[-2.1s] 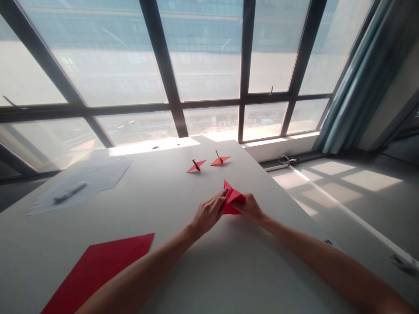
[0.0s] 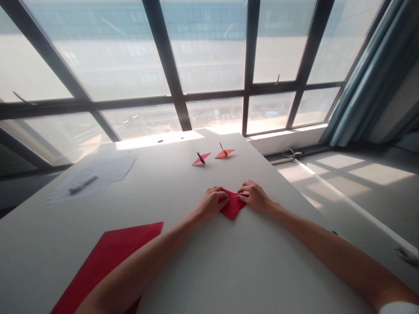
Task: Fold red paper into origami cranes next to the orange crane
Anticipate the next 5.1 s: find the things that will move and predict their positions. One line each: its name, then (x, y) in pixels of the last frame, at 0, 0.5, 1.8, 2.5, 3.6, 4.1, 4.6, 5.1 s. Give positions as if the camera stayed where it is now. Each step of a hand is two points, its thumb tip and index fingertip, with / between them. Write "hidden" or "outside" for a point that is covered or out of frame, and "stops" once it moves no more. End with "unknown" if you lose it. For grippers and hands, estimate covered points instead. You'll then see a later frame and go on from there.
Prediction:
partly folded red origami paper: (232, 204) (232, 205) (232, 200) (237, 207) (237, 210) (237, 209) (237, 210) (241, 212)
left hand: (229, 199)/(231, 200) (228, 200)/(233, 189) (226, 196)/(227, 191) (229, 204)/(231, 201) (227, 205)/(229, 199) (227, 204)/(231, 197) (227, 203)/(230, 196) (234, 214)/(240, 198)
right hand: (239, 195)/(237, 194) (238, 199)/(236, 198) (242, 197)/(238, 194) (242, 200)/(238, 202) (241, 204)/(235, 207) (242, 205)/(235, 206) (245, 209)/(235, 204) (247, 218)/(235, 201)

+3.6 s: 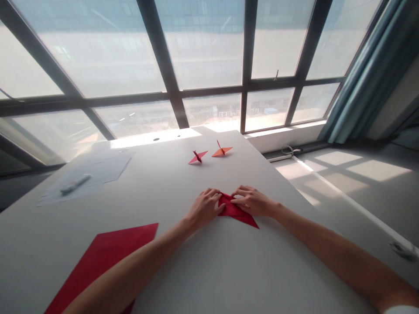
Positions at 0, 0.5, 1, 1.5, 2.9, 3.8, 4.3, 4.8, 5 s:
left hand: (224, 204)/(226, 198) (224, 204)/(228, 197) (223, 203)/(227, 195) (231, 214)/(237, 198) (218, 194)/(219, 184) (225, 203)/(229, 201) stops
right hand: (238, 203)/(231, 206) (239, 205)/(231, 206) (242, 208)/(231, 204) (244, 218)/(232, 201) (245, 210)/(234, 202) (242, 202)/(232, 199) (240, 208)/(229, 204) stops

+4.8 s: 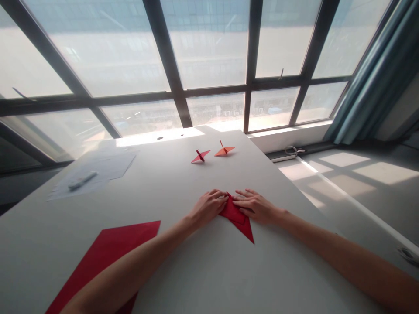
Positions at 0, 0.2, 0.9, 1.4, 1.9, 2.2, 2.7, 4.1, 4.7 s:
partly folded red origami paper: (237, 215) (236, 214) (236, 215) (236, 214) (237, 215) (237, 214) (237, 215) (242, 207) (243, 207)
left hand: (227, 204)/(231, 201) (227, 203)/(231, 200) (226, 203)/(231, 200) (225, 203)/(231, 199) (226, 203)/(235, 197) (224, 201)/(232, 194) (228, 206)/(235, 196) (230, 206)/(235, 202) (234, 210)/(238, 207)
right hand: (242, 209)/(230, 204) (242, 209)/(230, 205) (241, 209)/(230, 204) (241, 209)/(230, 204) (241, 209)/(230, 204) (241, 208)/(230, 204) (241, 210)/(230, 203) (250, 202)/(246, 208) (251, 211)/(244, 205)

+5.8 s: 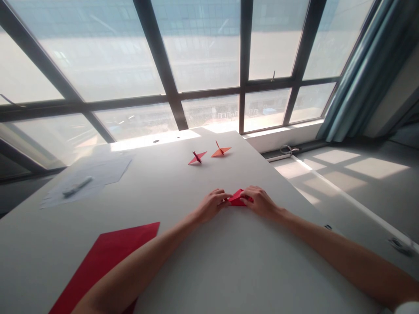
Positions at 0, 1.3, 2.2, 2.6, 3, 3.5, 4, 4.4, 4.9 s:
left hand: (231, 202)/(235, 199) (229, 207)/(237, 205) (231, 209)/(240, 199) (226, 212)/(233, 207) (221, 204)/(223, 206) (221, 211)/(231, 207) (223, 205)/(229, 204) unknown
right hand: (242, 199)/(240, 201) (245, 198)/(240, 198) (245, 200)/(238, 198) (245, 200)/(238, 197) (245, 200)/(238, 197) (245, 200)/(238, 197) (244, 200)/(237, 197) (246, 197)/(239, 194) (246, 198)/(239, 187)

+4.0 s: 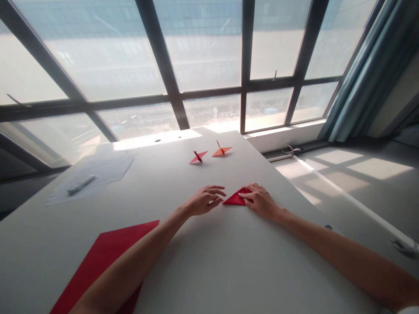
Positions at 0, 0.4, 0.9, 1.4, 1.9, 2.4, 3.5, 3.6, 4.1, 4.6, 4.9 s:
right hand: (245, 199)/(238, 197) (246, 197)/(239, 194) (246, 198)/(239, 187) (243, 203)/(234, 193) (243, 201)/(236, 188) (243, 201)/(236, 192) (251, 195)/(244, 185) (249, 199)/(240, 189) (242, 199)/(236, 191) (244, 194)/(240, 187) (241, 200)/(233, 189)

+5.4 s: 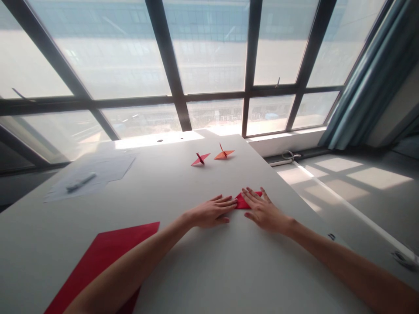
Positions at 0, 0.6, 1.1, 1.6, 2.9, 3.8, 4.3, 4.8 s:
partly folded red origami paper: (244, 201) (245, 199) (238, 198) (237, 199) (234, 203) (233, 200) stops
left hand: (229, 222)/(240, 204) (230, 223)/(240, 204) (238, 228)/(245, 211) (234, 225)/(246, 212) (231, 214)/(231, 211) (226, 210)/(227, 213) (234, 213)/(235, 204) (229, 207)/(229, 209)
right hand: (244, 214)/(240, 194) (239, 222)/(240, 200) (244, 213)/(237, 201) (246, 206)/(238, 201) (244, 210)/(243, 209) (244, 204)/(241, 192) (244, 204)/(243, 190) (242, 193)/(240, 185)

